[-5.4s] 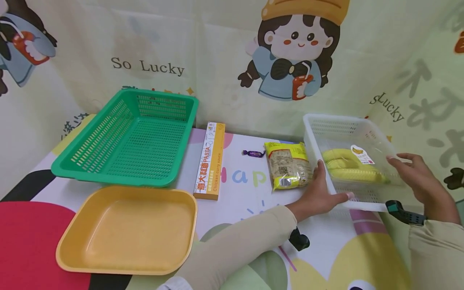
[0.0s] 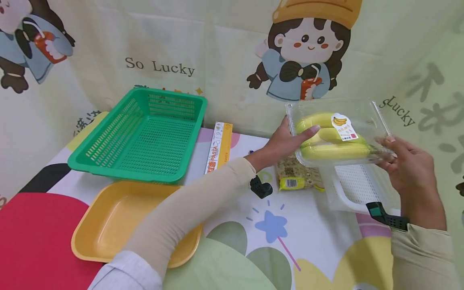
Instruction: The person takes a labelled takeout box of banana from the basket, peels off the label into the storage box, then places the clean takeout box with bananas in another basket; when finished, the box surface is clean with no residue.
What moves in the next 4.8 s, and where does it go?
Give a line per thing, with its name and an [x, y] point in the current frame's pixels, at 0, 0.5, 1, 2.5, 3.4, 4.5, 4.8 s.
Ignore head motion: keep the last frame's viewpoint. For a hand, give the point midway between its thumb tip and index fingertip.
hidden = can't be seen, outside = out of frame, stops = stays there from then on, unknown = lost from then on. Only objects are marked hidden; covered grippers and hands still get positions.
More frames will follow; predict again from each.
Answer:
clear plastic box of bananas: [338, 135] [328, 143] [317, 148] [281, 172] [275, 194] [266, 209] [265, 209]
white banana sticker label: [344, 126] [334, 134] [323, 137] [285, 166] [276, 188] [269, 204] [266, 204]
left hand: [309, 119] [294, 120] [278, 119] [246, 150] [238, 172] [238, 182] [235, 182]

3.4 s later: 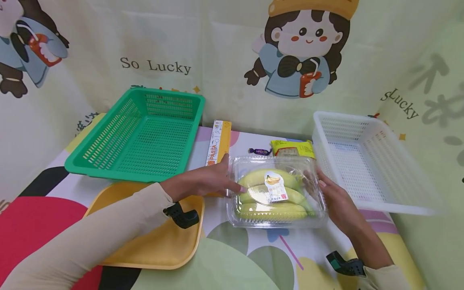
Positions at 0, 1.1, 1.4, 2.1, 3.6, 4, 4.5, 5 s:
clear plastic box of bananas: [275, 193] [266, 208] stops
white banana sticker label: [276, 186] [269, 203] [266, 202] stops
left hand: [237, 171] [236, 181] [234, 182] [228, 179] [237, 199] unknown
right hand: [320, 176] [314, 198] [310, 198] [306, 196] [268, 187] [270, 187] [260, 188] [260, 196]

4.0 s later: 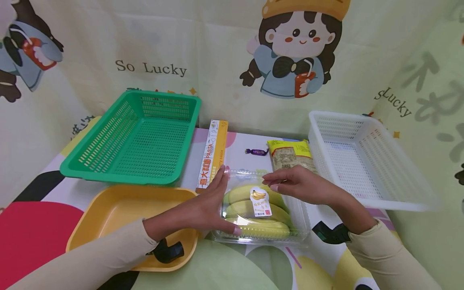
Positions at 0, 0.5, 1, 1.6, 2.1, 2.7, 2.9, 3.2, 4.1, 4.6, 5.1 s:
white banana sticker label: [260, 201] [260, 203] [261, 204] [262, 205] [263, 206] [267, 206] [280, 198] [284, 195] [276, 185] [272, 197] [258, 213]
right hand: [267, 187] [257, 188] [257, 195] [261, 197] [267, 197] [274, 197] [281, 189] [288, 184] [281, 177] [275, 188] [260, 205]

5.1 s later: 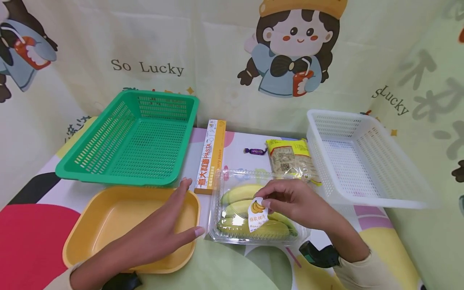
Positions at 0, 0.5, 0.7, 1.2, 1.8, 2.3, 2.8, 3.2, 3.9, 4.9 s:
white banana sticker label: [257, 213] [228, 228] [221, 228] [183, 252] [157, 251] [143, 263] [140, 255] [143, 242] [135, 233] [140, 235]
left hand: [193, 202] [176, 209] [169, 218] [146, 225] [121, 229] [103, 223] [93, 222] [94, 224] [96, 230] [95, 234]
right hand: [260, 205] [231, 217] [221, 217] [183, 238] [156, 241] [143, 251] [139, 246] [143, 236] [134, 229] [140, 229]

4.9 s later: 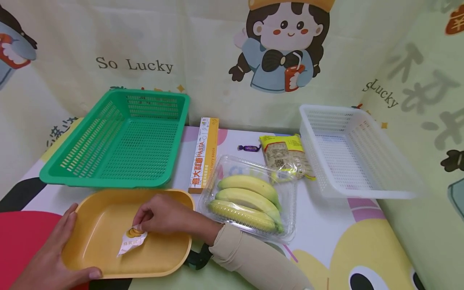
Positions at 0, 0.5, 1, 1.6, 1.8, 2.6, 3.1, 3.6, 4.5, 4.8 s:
left hand: [85, 240] [85, 239] [85, 239] [85, 238] [85, 238] [79, 228] [89, 213] [114, 211] [170, 208] [184, 204]
right hand: [132, 232] [137, 238] [136, 236] [127, 219] [126, 220] [168, 213] [182, 212] [205, 209] [257, 206] [273, 206]

